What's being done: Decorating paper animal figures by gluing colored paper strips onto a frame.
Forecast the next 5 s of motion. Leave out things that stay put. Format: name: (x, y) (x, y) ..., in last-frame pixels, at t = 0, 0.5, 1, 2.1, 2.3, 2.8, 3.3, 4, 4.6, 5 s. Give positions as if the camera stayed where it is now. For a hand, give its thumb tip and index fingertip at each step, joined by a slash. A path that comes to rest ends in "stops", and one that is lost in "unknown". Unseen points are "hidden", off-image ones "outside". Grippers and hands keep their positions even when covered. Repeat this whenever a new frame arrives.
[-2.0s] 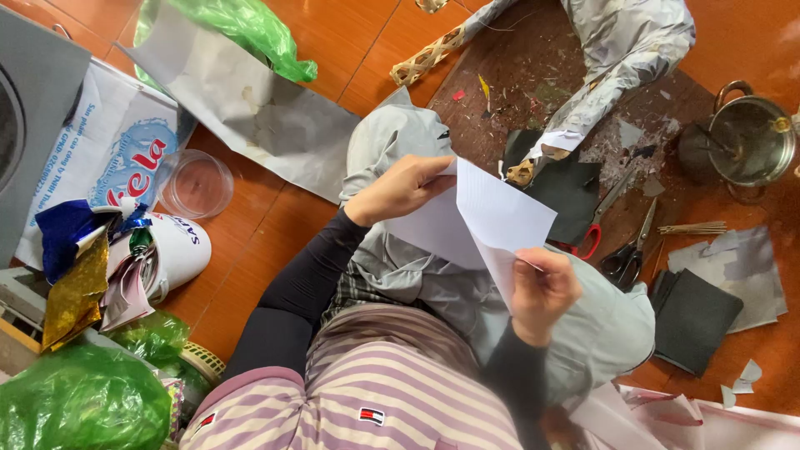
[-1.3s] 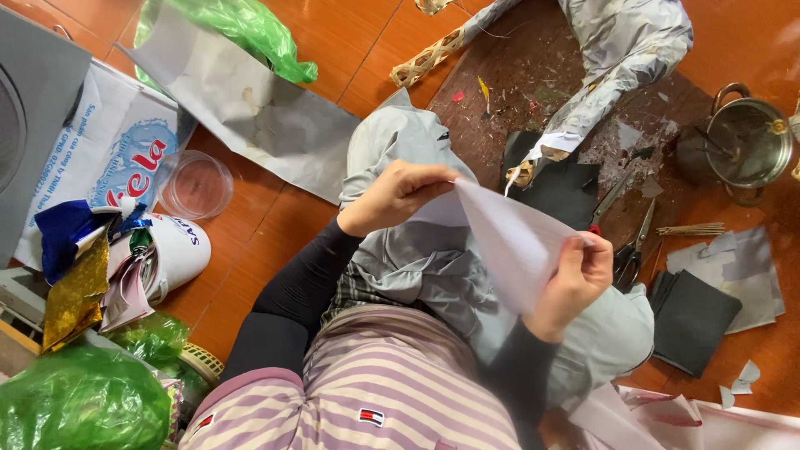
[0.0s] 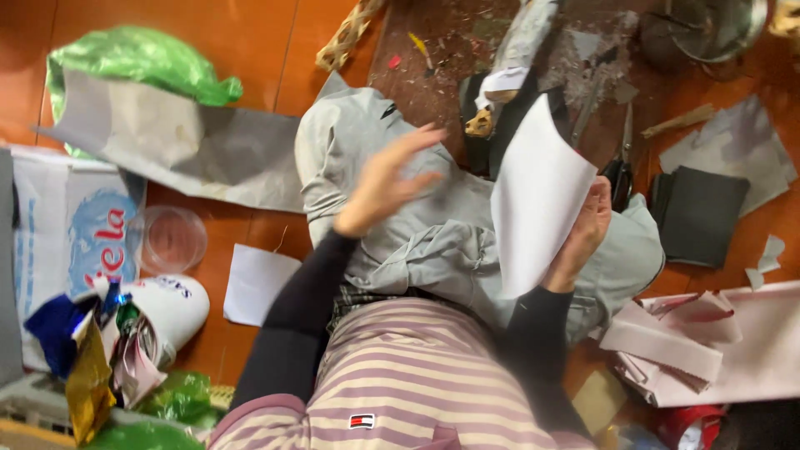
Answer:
white lined paper sheet: (538, 194) (499, 204) (488, 206) (447, 251) (379, 222) (395, 202) (408, 206) (452, 221) (447, 213) (476, 183)
small white paper piece: hidden hidden hidden hidden hidden hidden (330, 192) (346, 206) (206, 276) (213, 257)
left hand: (437, 177)/(439, 135) (472, 176)/(472, 168) (456, 188)/(451, 180) (409, 196)/(399, 194) (368, 178)/(368, 176) (368, 184)/(364, 150) (368, 182)/(365, 149) (362, 184)/(347, 149) (277, 232)/(266, 211) (452, 179)/(461, 169)
right hand: (597, 187)/(579, 189) (599, 195)/(601, 201) outside (443, 181)/(438, 174) (434, 176)/(427, 178) (424, 161)/(423, 169) (436, 172)/(445, 184) (462, 227)/(498, 181) (471, 212)/(510, 156) (490, 190)/(529, 140)

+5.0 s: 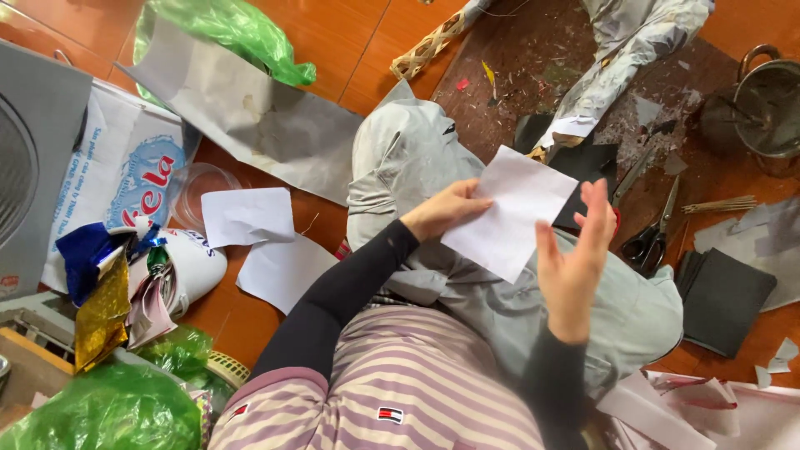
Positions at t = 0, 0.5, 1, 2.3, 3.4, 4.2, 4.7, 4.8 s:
white lined paper sheet: (512, 212) (507, 223) (509, 205) (582, 201) (590, 215) (563, 203) (537, 204) (539, 201)
black paper sheet: (581, 172) (581, 172) (581, 172) (581, 172) (550, 183) (534, 159) (515, 159) (517, 152)
left hand: (491, 203)/(502, 196) (489, 211)/(500, 205) (483, 198)/(493, 193) (500, 223)/(505, 206) (564, 224)/(559, 216) (539, 186)/(542, 184) (513, 168)/(522, 169) (514, 165)/(526, 169)
right hand: (536, 220)/(590, 182) outside/(462, 445) (520, 218)/(531, 219) (602, 211)/(613, 206) (629, 234)/(658, 227) (577, 228)/(596, 205) (599, 195)/(628, 175) (632, 169)/(647, 152)

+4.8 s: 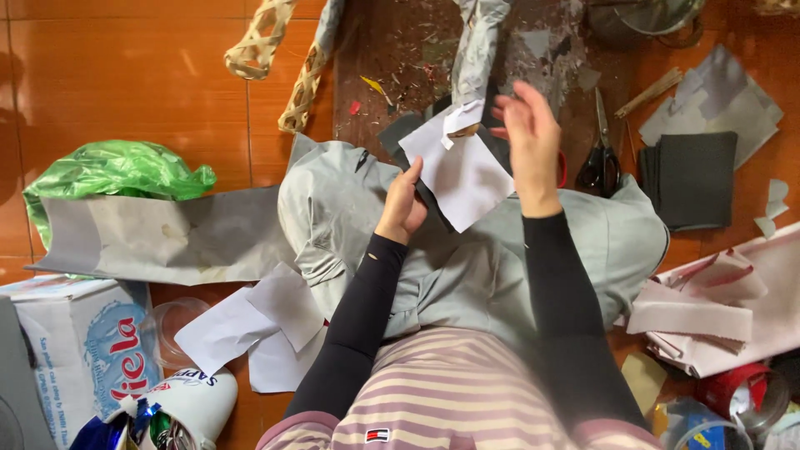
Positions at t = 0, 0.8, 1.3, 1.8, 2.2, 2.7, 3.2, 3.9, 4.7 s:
white lined paper sheet: (460, 175) (449, 161) (441, 145) (427, 129) (427, 122) (429, 125) (459, 140) (500, 160) hidden
black paper sheet: (410, 148) (404, 142) (398, 139) (396, 134) (429, 139) (440, 140) (468, 166) (480, 171) (471, 172)
paper-covered bamboo animal figure: (478, 37) (478, 37) (478, 37) (478, 37) (495, 29) (495, 33) (487, 42) (493, 48) (493, 52)
left hand: (417, 158)/(432, 154) (405, 150)/(430, 146) (405, 140)/(430, 138) (422, 161)/(441, 147) (448, 151)/(450, 143) (453, 150)/(455, 148) (474, 136)/(457, 110) (492, 154)/(484, 127) (492, 146)/(491, 144)
right hand: (510, 109)/(517, 83) (486, 165)/(496, 136) (461, 228)/(474, 169) (460, 160)/(469, 157) (473, 135)/(483, 133) (475, 112)/(506, 74) (470, 130)/(482, 91) (493, 194)/(494, 174) (488, 144)/(492, 149)

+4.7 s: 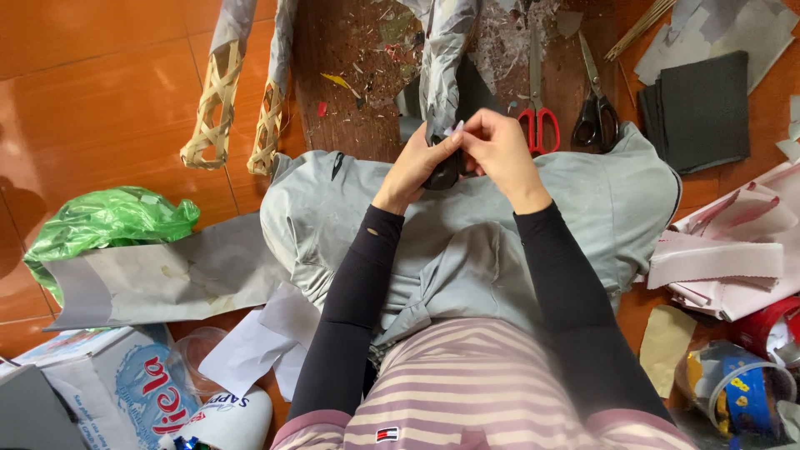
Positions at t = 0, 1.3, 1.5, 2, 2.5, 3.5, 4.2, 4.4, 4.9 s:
black paper sheet: (442, 165) (424, 175) (423, 175) (416, 171) (415, 168) (409, 184) (416, 189) (416, 186) (419, 181)
paper-covered bamboo animal figure: (448, 31) outside outside outside outside outside outside outside outside
red paper strip with white back: hidden (751, 270) (751, 270) (732, 257) (720, 255) (779, 168) (527, 212) stops
pale pink-backed paper strip: hidden hidden hidden (703, 263) (687, 257) (691, 361) (514, 223) stops
left hand: (458, 134)/(460, 130) (443, 139)/(446, 137) (439, 140)/(447, 126) (429, 135)/(439, 136) (431, 134)/(432, 133) (426, 154)/(422, 144) (434, 156)/(431, 141) (432, 152)/(430, 142) (438, 148)/(433, 140)
right hand: (456, 132)/(462, 136) (443, 134)/(440, 136) (599, 98)/(603, 94) (655, 252)/(689, 267) (695, 269)/(719, 280) outside/(786, 283) (574, 328)/(565, 316) outside outside

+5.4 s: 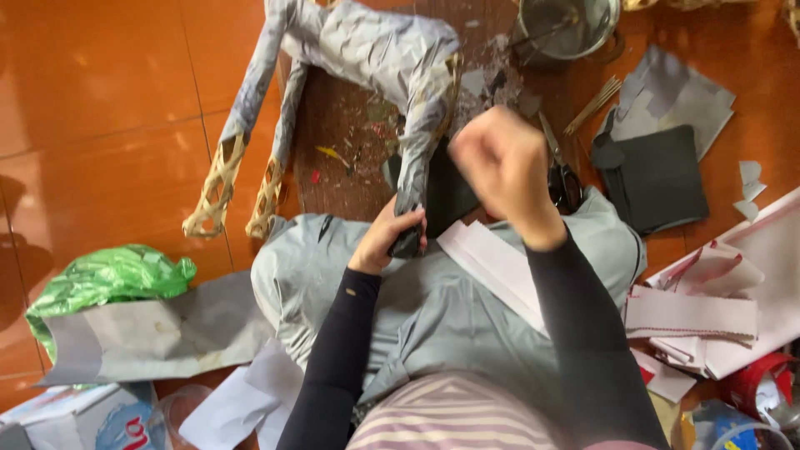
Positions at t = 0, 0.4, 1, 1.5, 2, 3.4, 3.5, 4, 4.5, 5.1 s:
black paper sheet: (406, 240) (402, 238) (400, 233) (400, 237) (398, 240) (407, 223) (405, 226) hidden hidden (403, 237)
paper-covered bamboo animal figure: (375, 50) (372, 42) (372, 39) (368, 43) (369, 53) (357, 39) (354, 40) (383, 58) (411, 98) (414, 120)
red paper strip with white back: (500, 265) (500, 265) (500, 265) (500, 265) (489, 254) (520, 124) (496, 143) (523, 209) (483, 180) (493, 179)
metal glue pot: (566, 25) (566, 25) (558, 9) (552, 45) (520, 71) stops
wooden glue sticks: (544, 34) (539, 21) (590, 33) (584, 70) (575, 77) stops
left hand: (422, 211)/(417, 206) (418, 205)/(417, 199) (417, 202)/(414, 198) (415, 205)/(414, 201) (413, 207)/(409, 203) (417, 191)/(422, 191) (416, 193)/(420, 183) (408, 182)/(435, 181) (345, 207)/(382, 210) (382, 208)/(389, 209)
right hand: (465, 137)/(466, 145) (510, 71)/(518, 23) (597, 49)/(607, 38) (597, 83)/(601, 73) (488, 250)/(495, 226) (517, 86)/(504, 67) (503, 128)/(497, 106) (410, 237)/(398, 218) (397, 224)/(380, 208) (443, 224)/(415, 246)

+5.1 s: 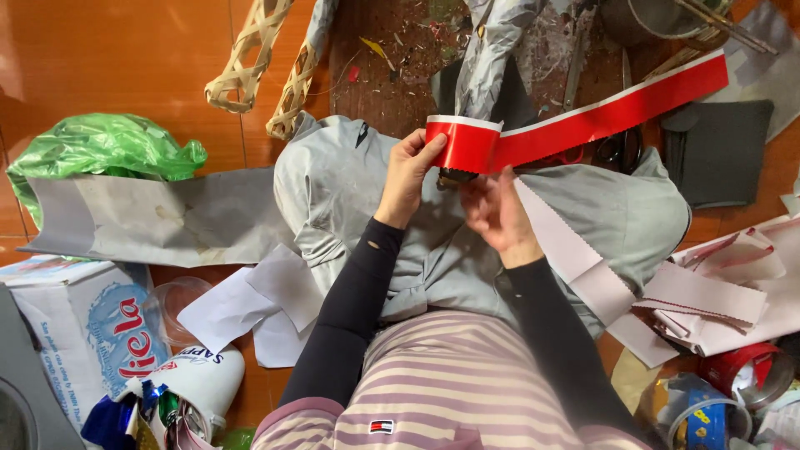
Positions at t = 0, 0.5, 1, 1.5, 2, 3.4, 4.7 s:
paper-covered bamboo animal figure: (494, 31) (494, 31) (494, 31) (498, 37) (503, 38) (510, 6) outside
red paper strip with white back: (575, 127) (592, 118) (609, 110) (615, 110) (613, 116) (373, 76) (571, 156)
left hand: (438, 137)/(444, 139) (425, 134)/(433, 138) (436, 148)/(449, 126) (484, 181)/(455, 111) (489, 164)/(474, 132) (403, 41)/(370, 10) (469, 153)/(452, 139)
right hand: (504, 170)/(464, 187) (504, 160)/(513, 146) (503, 159)/(508, 147) (508, 157)/(506, 147) (503, 166)/(499, 159) (460, 147)/(488, 111) (648, 169)/(687, 171)

